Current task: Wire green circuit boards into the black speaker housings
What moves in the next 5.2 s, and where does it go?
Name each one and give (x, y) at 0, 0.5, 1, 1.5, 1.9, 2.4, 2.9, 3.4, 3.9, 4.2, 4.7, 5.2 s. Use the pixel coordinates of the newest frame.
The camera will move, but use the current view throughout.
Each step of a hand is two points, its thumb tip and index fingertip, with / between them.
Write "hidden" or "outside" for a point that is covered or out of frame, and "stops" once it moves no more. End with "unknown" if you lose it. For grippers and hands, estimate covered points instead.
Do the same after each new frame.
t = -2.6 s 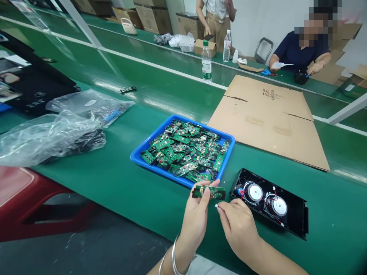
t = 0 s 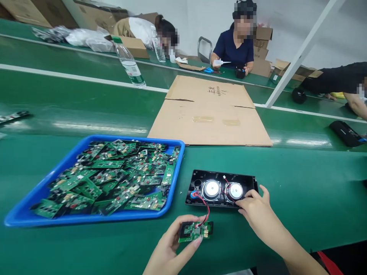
green circuit board: (196, 231) (204, 219) (203, 204) (205, 198) (206, 199) (209, 199) (209, 199) (201, 196) (211, 195) stops
left hand: (200, 233)/(198, 222) (208, 222)/(208, 212) (207, 207)/(205, 198) (210, 200)/(209, 193) (211, 199)/(212, 192) (213, 202)/(214, 193) (211, 200)/(218, 193) (207, 197)/(209, 193) (214, 197)/(215, 190) (215, 198)/(217, 193) (217, 197)/(223, 192) (216, 196)/(220, 188)
right hand: (241, 207)/(237, 211) (233, 204)/(227, 208) (226, 189)/(224, 189) (230, 188)/(226, 192) (223, 195)/(221, 202) (222, 197)/(221, 203) (219, 198)/(214, 196) (226, 185)/(223, 178) (224, 198)/(220, 202) (223, 198)/(219, 202) (221, 197)/(217, 193) (221, 199)/(216, 191)

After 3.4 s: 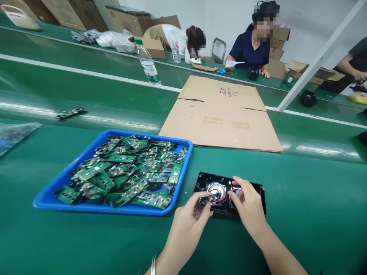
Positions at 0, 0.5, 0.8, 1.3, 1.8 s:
green circuit board: (206, 200) (216, 200) stops
left hand: (212, 202)/(214, 197) (219, 203)/(220, 195) (219, 204)/(222, 199) (221, 203)/(228, 198) (221, 202)/(225, 194)
right hand: (232, 191)/(229, 183) (229, 205)/(224, 208) (228, 205)/(223, 209) (225, 203)/(221, 198) (225, 205)/(221, 196)

